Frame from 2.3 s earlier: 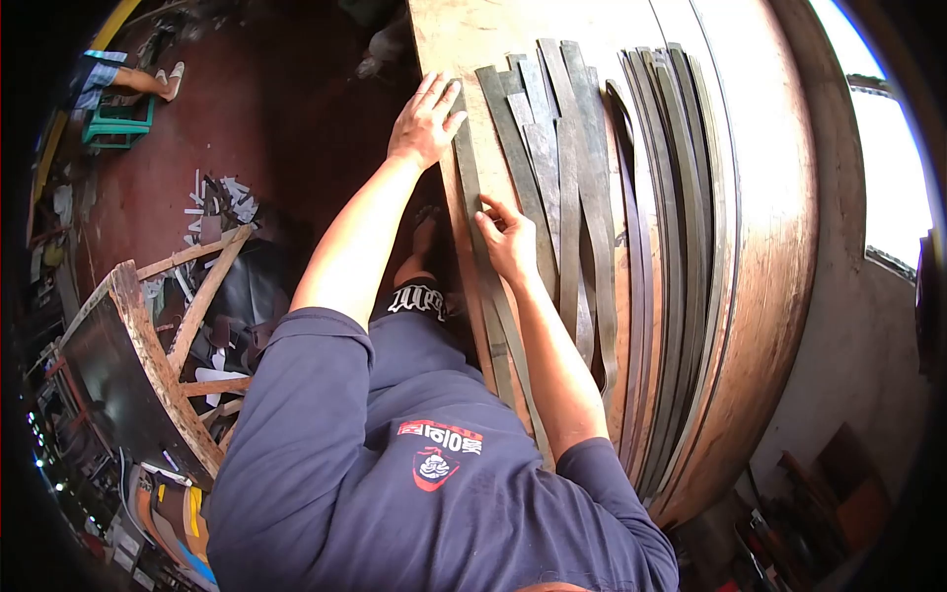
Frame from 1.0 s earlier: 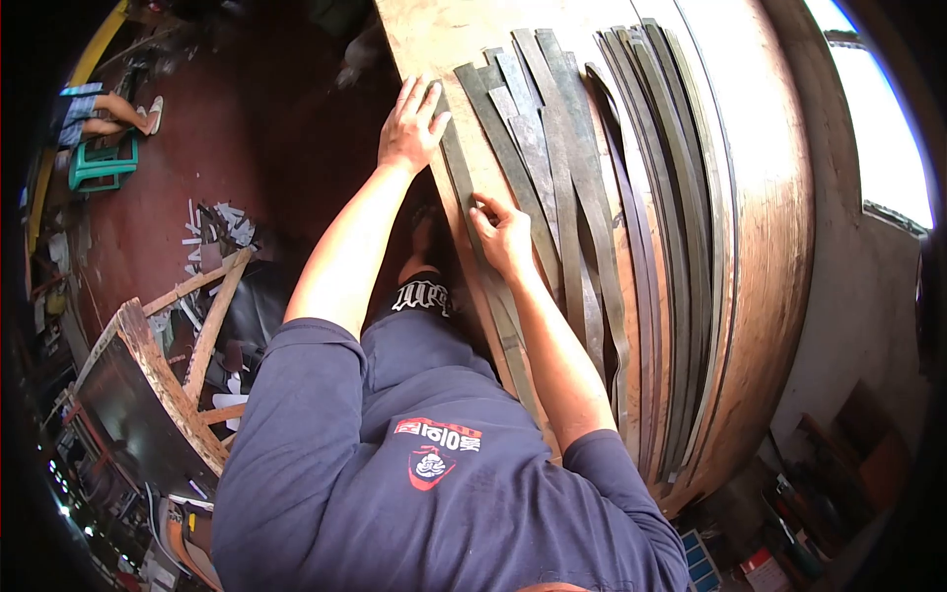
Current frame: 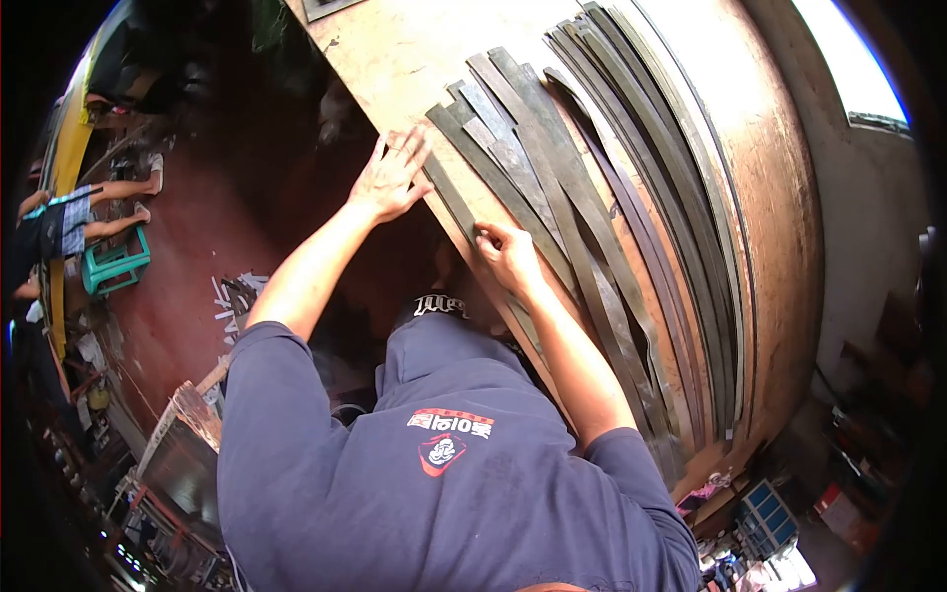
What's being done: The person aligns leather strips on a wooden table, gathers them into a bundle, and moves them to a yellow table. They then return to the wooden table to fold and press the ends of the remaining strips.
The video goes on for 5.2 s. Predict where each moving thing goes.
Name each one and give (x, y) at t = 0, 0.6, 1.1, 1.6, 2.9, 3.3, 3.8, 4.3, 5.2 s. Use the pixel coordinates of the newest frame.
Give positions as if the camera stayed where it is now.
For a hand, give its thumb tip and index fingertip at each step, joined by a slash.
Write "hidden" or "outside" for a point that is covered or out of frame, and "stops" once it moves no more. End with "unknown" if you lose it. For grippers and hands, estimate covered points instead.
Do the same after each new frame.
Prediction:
long dark olive leather strip: (493, 266) (521, 310) (522, 311) (520, 308) (502, 279) (501, 278) (514, 298) (532, 327) (532, 331)
left hand: (430, 196)/(440, 153) (446, 162)/(411, 137) unknown
right hand: (480, 242)/(479, 227) (511, 295)/(512, 261) (513, 293)/(509, 275) (512, 292)/(508, 275) (514, 292)/(511, 275) (514, 292)/(512, 276) (513, 295)/(513, 274) (540, 346)/(539, 315) (535, 342)/(534, 319)

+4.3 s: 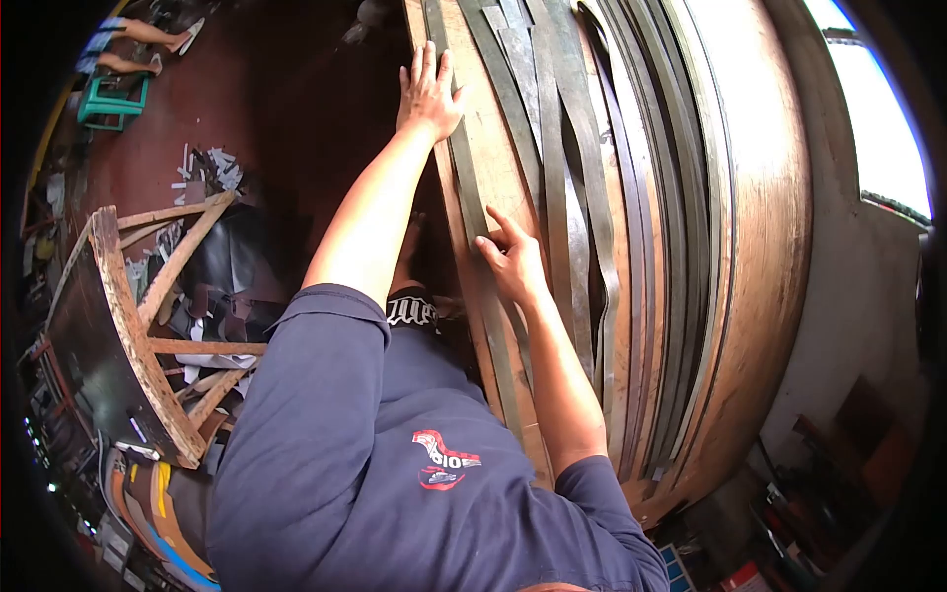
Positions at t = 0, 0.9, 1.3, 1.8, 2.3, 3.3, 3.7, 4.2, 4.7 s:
long dark olive leather strip: (476, 222) (475, 227) (474, 226) (471, 218) (470, 193) (484, 273) (484, 268) (483, 262) (481, 257)
right hand: (479, 243)/(489, 207) (474, 241)/(481, 215) (473, 241)/(480, 215) (475, 239)/(483, 215) (477, 239)/(484, 216) (493, 308)/(508, 272) (495, 305)/(498, 280) stops

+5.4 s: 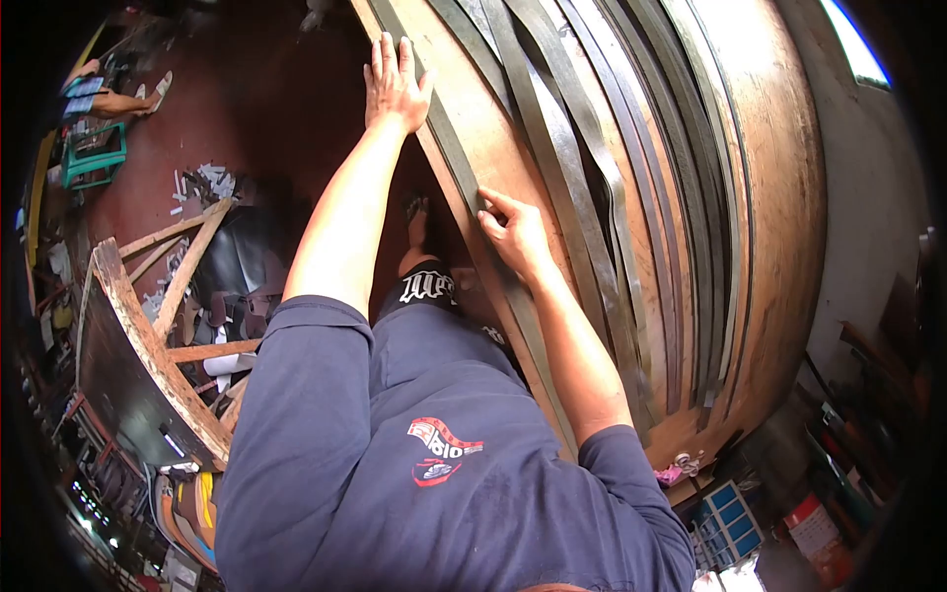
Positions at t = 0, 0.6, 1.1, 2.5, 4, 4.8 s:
long dark olive leather strip: (459, 166) (446, 140) (467, 175) (480, 215) stops
left hand: (433, 70)/(403, 37) (429, 172)/(456, 123) (460, 121)/(426, 90) (451, 115)/(422, 86) (495, 211)/(502, 162) (482, 186)/(448, 150)
right hand: (481, 215)/(483, 189) (483, 216)/(485, 191) (485, 232)/(494, 194) (505, 274)/(506, 246) (510, 276)/(512, 255) (506, 282)/(511, 257)

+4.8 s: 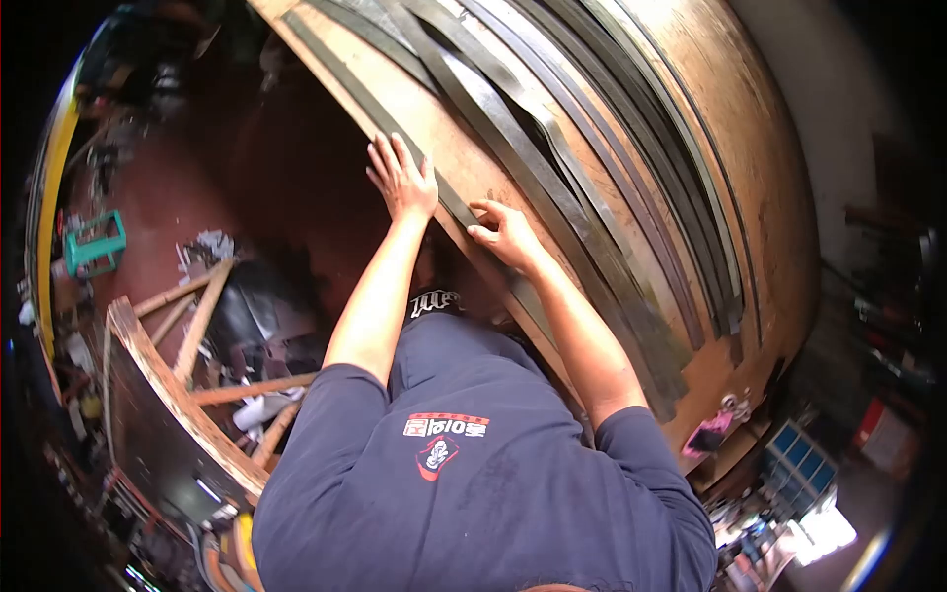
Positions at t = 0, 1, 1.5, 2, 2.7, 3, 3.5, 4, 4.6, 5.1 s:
long dark olive leather strip: (435, 181) (464, 218) (461, 214) (461, 213) (458, 209) (449, 196) (431, 176) (455, 204) (473, 229) (471, 227)
right hand: (472, 233)/(471, 211) (509, 277)/(502, 254) (509, 277)/(502, 255) (508, 276)/(502, 254) (509, 275)/(504, 254) (511, 274)/(505, 253) (512, 276)/(506, 255) (512, 284)/(509, 249) (544, 321)/(535, 291) (540, 316)/(534, 292)

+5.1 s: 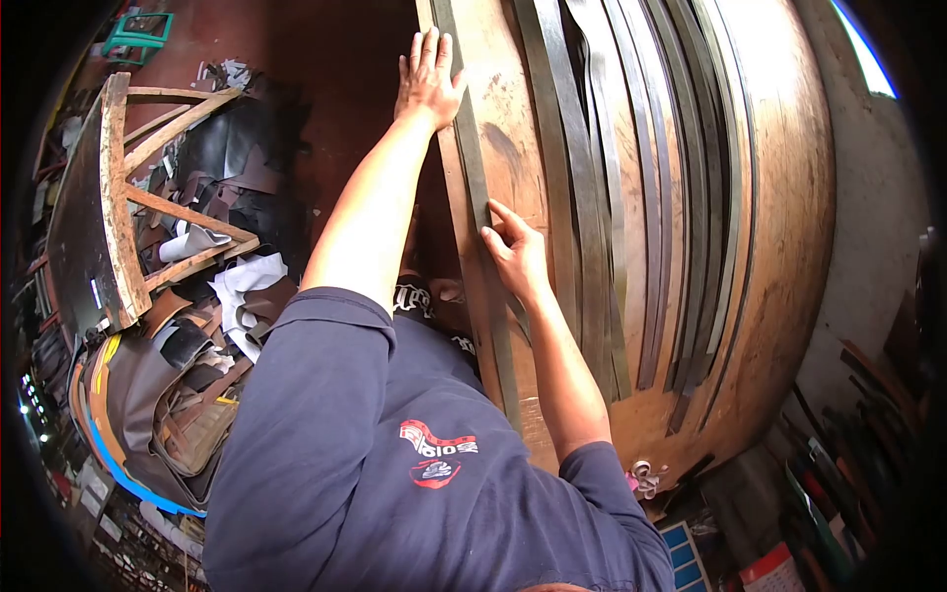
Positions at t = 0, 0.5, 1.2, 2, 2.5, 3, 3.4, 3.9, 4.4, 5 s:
long dark olive leather strip: (460, 96) (459, 96) (462, 92) (458, 79) (454, 76) (459, 109) (460, 107) (461, 108) (460, 106) (461, 98)
right hand: (485, 233)/(491, 204) (483, 232)/(489, 204) (483, 231)/(491, 203) (486, 230)/(495, 205) (482, 234)/(492, 204) (495, 308)/(506, 265) (493, 302)/(495, 274) stops

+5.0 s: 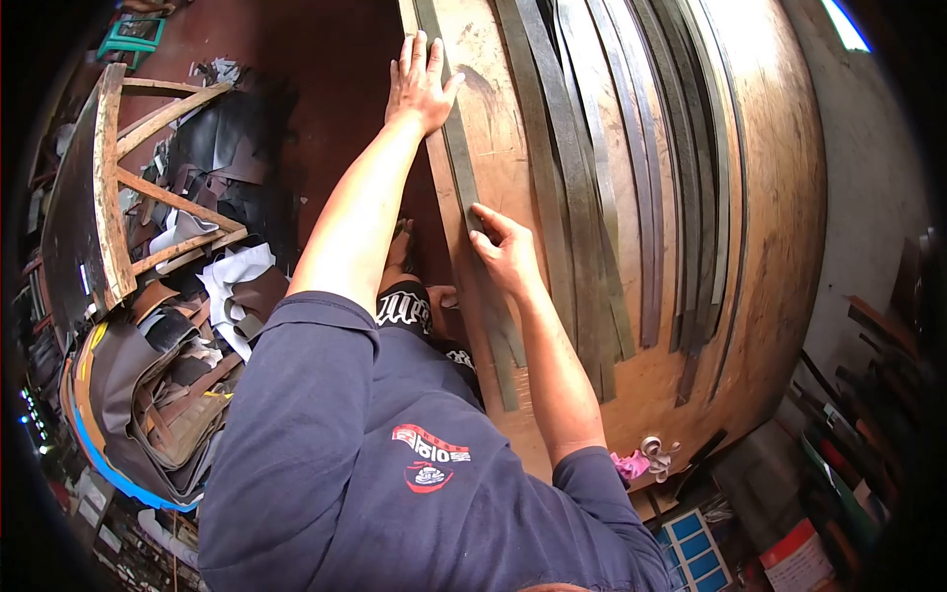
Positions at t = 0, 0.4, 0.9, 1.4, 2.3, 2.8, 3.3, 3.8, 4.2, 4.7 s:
long dark olive leather strip: (434, 38) (435, 47) (433, 32) (433, 48) (441, 79) (444, 83) (443, 75) (442, 58) (442, 53) (440, 36)
left hand: (460, 74)/(434, 38) (473, 187)/(485, 131) (418, 108)/(447, 62) (474, 129)/(445, 89) (471, 124)/(444, 83) unknown
right hand: (471, 234)/(475, 206) (474, 232)/(480, 204) (476, 234)/(478, 207) (476, 267)/(493, 225) (489, 297)/(492, 268) stops

